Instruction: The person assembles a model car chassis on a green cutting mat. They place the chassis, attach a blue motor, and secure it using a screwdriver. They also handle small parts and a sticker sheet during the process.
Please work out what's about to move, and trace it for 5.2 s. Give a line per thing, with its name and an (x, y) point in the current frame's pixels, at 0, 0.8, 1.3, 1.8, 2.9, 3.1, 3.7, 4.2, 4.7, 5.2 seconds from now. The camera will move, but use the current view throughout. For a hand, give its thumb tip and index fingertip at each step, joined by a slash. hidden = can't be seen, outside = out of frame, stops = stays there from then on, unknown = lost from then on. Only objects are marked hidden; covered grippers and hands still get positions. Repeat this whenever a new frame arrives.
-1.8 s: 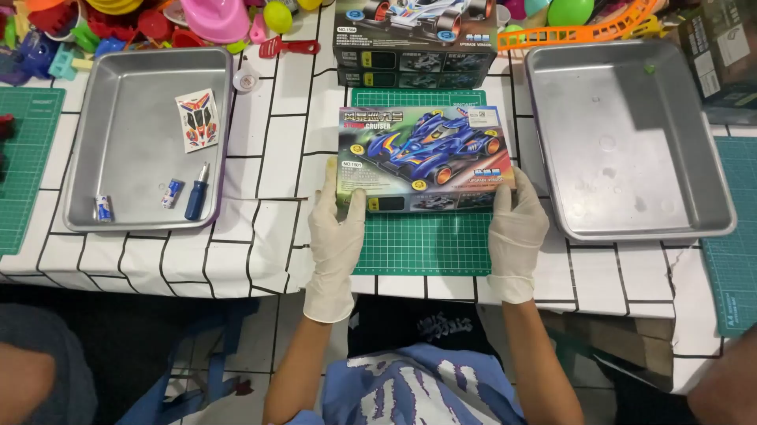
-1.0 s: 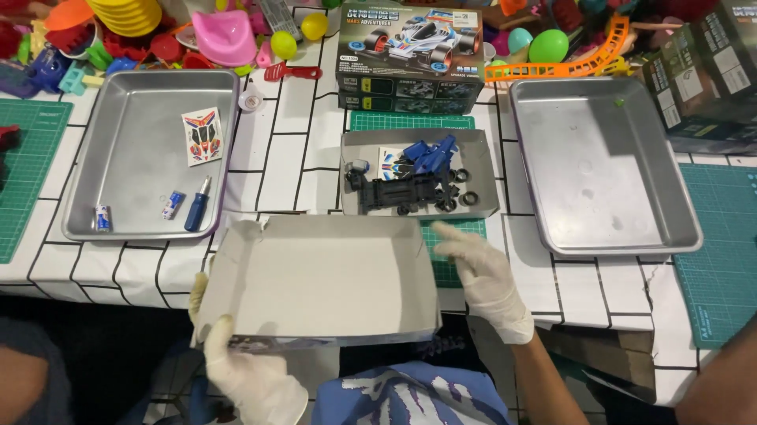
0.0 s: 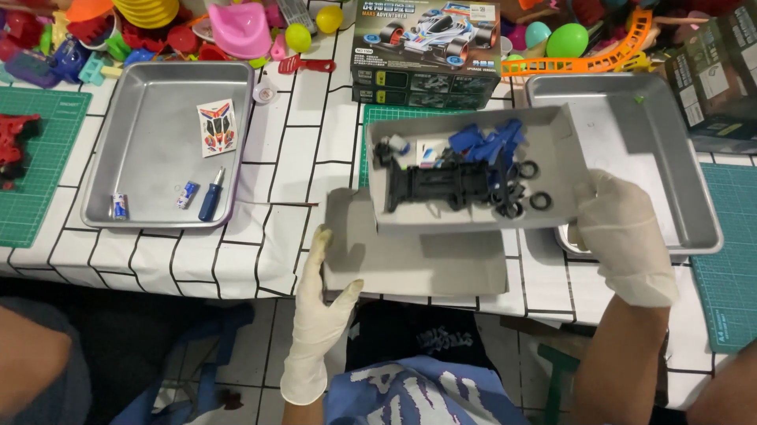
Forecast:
printed model car box lid: (414, 254) (428, 176) (426, 270) (420, 272) (424, 271) (422, 273) hidden hidden hidden hidden
grey cardboard box base: (475, 169) (436, 228) (422, 218) (417, 220) (420, 221) (421, 220) (517, 150) (669, 148) (646, 159) (668, 161)
blue and red sticker sheet: (435, 153) (407, 205) (393, 200) (388, 199) (391, 199) (392, 197) (499, 116) (687, 137) (692, 130) (698, 122)
black car chassis: (440, 185) (402, 233) (391, 229) (390, 228) (391, 227) (394, 227) (474, 139) (623, 133) (614, 117) (568, 124)
blue car body shell: (497, 144) (450, 207) (435, 197) (432, 195) (431, 205) (434, 202) (532, 144) (651, 176) (612, 162) (575, 181)
small blue rear wing: (465, 138) (430, 197) (414, 188) (411, 187) hidden hidden hidden hidden hidden hidden
left hand: (359, 279)/(325, 234) (373, 286)/(346, 221) (339, 214)/(318, 179) (335, 212)/(333, 166) (335, 243)/(329, 216) (335, 237)/(328, 213) (329, 213)/(331, 206) (334, 218)/(335, 211) stops
right hand: (577, 190)/(567, 196) (518, 243)/(520, 222) (510, 221)/(512, 202) (508, 231)/(503, 190) (394, 205)/(406, 182) (396, 195)/(405, 180) (508, 115)/(508, 107) outside/(751, 132) (655, 109)/(667, 95) (637, 117)/(637, 89)

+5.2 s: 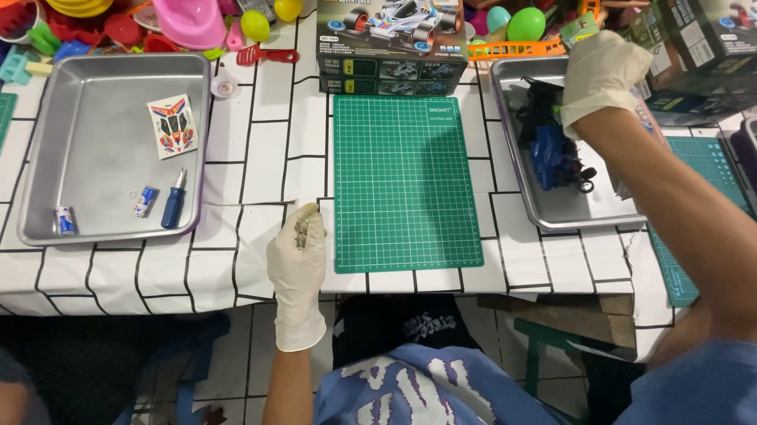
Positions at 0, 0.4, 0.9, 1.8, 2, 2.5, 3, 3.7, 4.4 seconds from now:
printed model car box lid: hidden hidden hidden (380, 221) (366, 187) (406, 169) stops
grey cardboard box base: (627, 136) (639, 113) (606, 115) (412, 168) (405, 142) (404, 125) stops
blue and red sticker sheet: (649, 99) (652, 93) (616, 95) (402, 157) (399, 132) (399, 115) stops
black car chassis: (538, 109) (538, 109) (538, 109) (538, 109) (538, 109) (538, 109) (548, 107) (640, 100) (444, 221)
left hand: (316, 216)/(315, 210) (318, 218)/(315, 210) (316, 218)/(315, 210) (320, 218)/(308, 199) (321, 220)/(311, 203) (324, 220)/(315, 206) (319, 220)/(312, 204) (318, 219)/(314, 205) (386, 244)/(361, 201)
right hand: (597, 96)/(595, 69) (679, 55)/(694, 40) (620, 68)/(653, 71) (405, 217)/(393, 198) (387, 189)/(375, 173) (521, 114)/(530, 101) (528, 131)/(559, 124) (633, 128)/(641, 122) (471, 222)/(463, 235)

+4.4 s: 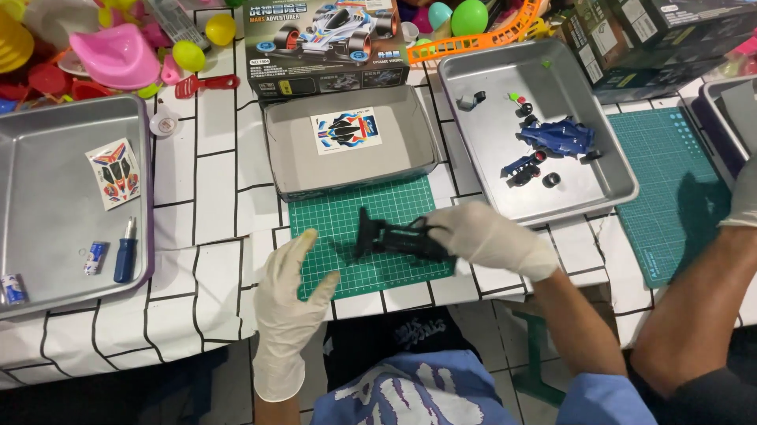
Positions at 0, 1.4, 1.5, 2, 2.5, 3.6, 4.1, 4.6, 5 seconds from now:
black car chassis: (402, 238) (370, 238) (370, 238) (369, 237) (370, 237) (368, 249) stops
blue car body shell: (559, 138) hidden hidden (561, 139) (504, 103) stops
small metal contact clip: hidden hidden hidden hidden (579, 146) (356, 208) (359, 207) stops
left hand: (340, 275)/(309, 233) (354, 266)/(331, 230) (354, 266)/(332, 230) (354, 264)/(330, 228) (354, 265)/(332, 230) (403, 294)/(339, 232) (397, 287)/(341, 234) stops
right hand: (431, 235)/(426, 248) (543, 127)/(546, 118) (545, 119)/(536, 126) (571, 139)/(578, 122) (596, 147)/(584, 148) (371, 217)/(360, 203) (369, 219)/(366, 211) (369, 215)/(349, 202) (378, 211)/(365, 202)

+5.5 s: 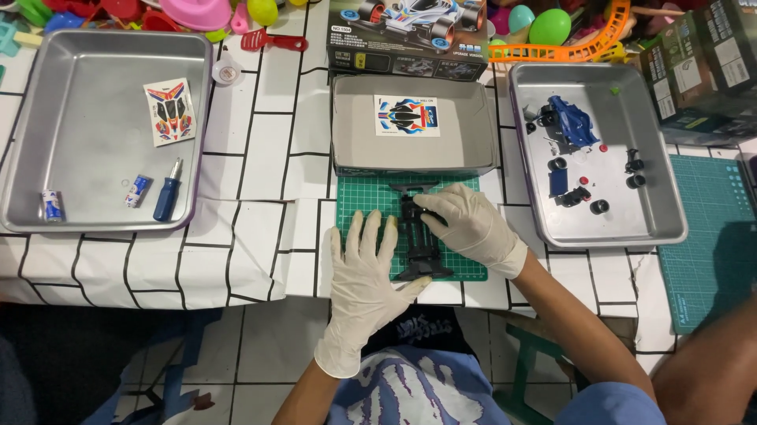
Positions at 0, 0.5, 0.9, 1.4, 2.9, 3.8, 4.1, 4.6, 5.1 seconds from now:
right hand: (425, 216)/(417, 200) (415, 221)/(410, 198) (471, 195)/(470, 177) (602, 168)/(588, 168) (613, 120)/(600, 109) (596, 118)/(596, 141) (590, 117)/(598, 127) (603, 205)/(605, 195) (610, 208)/(612, 223)

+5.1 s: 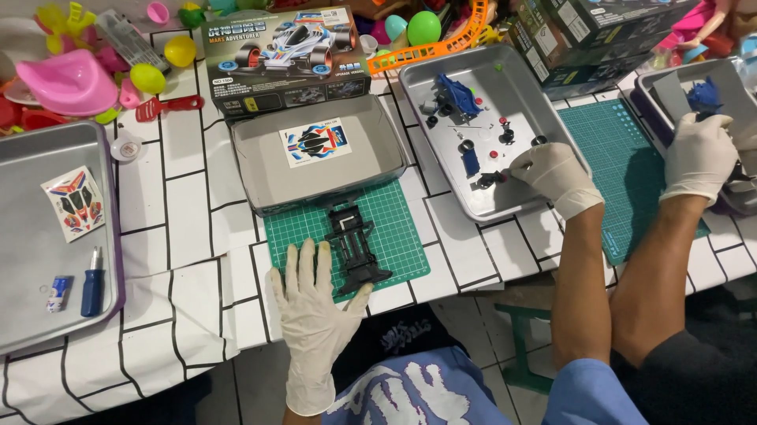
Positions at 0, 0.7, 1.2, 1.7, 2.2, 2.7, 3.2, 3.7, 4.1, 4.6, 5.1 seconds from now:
left hand: (372, 285)/(323, 242) (362, 249)/(349, 234) (333, 245)/(336, 242) (337, 256)/(343, 258) (338, 259)/(324, 240) (380, 276)/(331, 231) stops
right hand: (520, 172)/(526, 185) (369, 220)/(369, 213) (343, 246)/(343, 241) (352, 255)/(349, 249) (370, 229)/(366, 233) (356, 224)/(357, 225) (354, 226)/(360, 227) (361, 228)/(359, 226) (362, 233)/(356, 227) (367, 217)/(360, 217) (359, 228)/(354, 225)

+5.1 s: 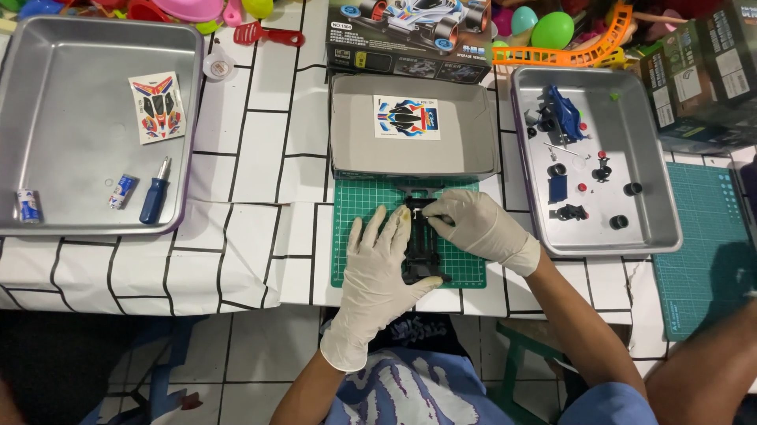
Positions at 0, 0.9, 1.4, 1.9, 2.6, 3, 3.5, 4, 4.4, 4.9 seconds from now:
left hand: (446, 282)/(410, 214) (444, 286)/(412, 216) (445, 283)/(411, 215) (445, 285)/(412, 214) (445, 300)/(404, 208) (446, 297)/(406, 207) (451, 298)/(407, 207) (450, 296)/(411, 211) (449, 296)/(414, 214) (445, 288)/(409, 212)
right hand: (430, 220)/(426, 216) (427, 226)/(425, 217) (430, 226)/(427, 218) (440, 215)/(428, 214) (542, 193)/(544, 168) (564, 201)/(566, 183) (602, 144)/(603, 132) (535, 105)/(538, 101) (601, 126)/(614, 118) (599, 122)/(618, 116)

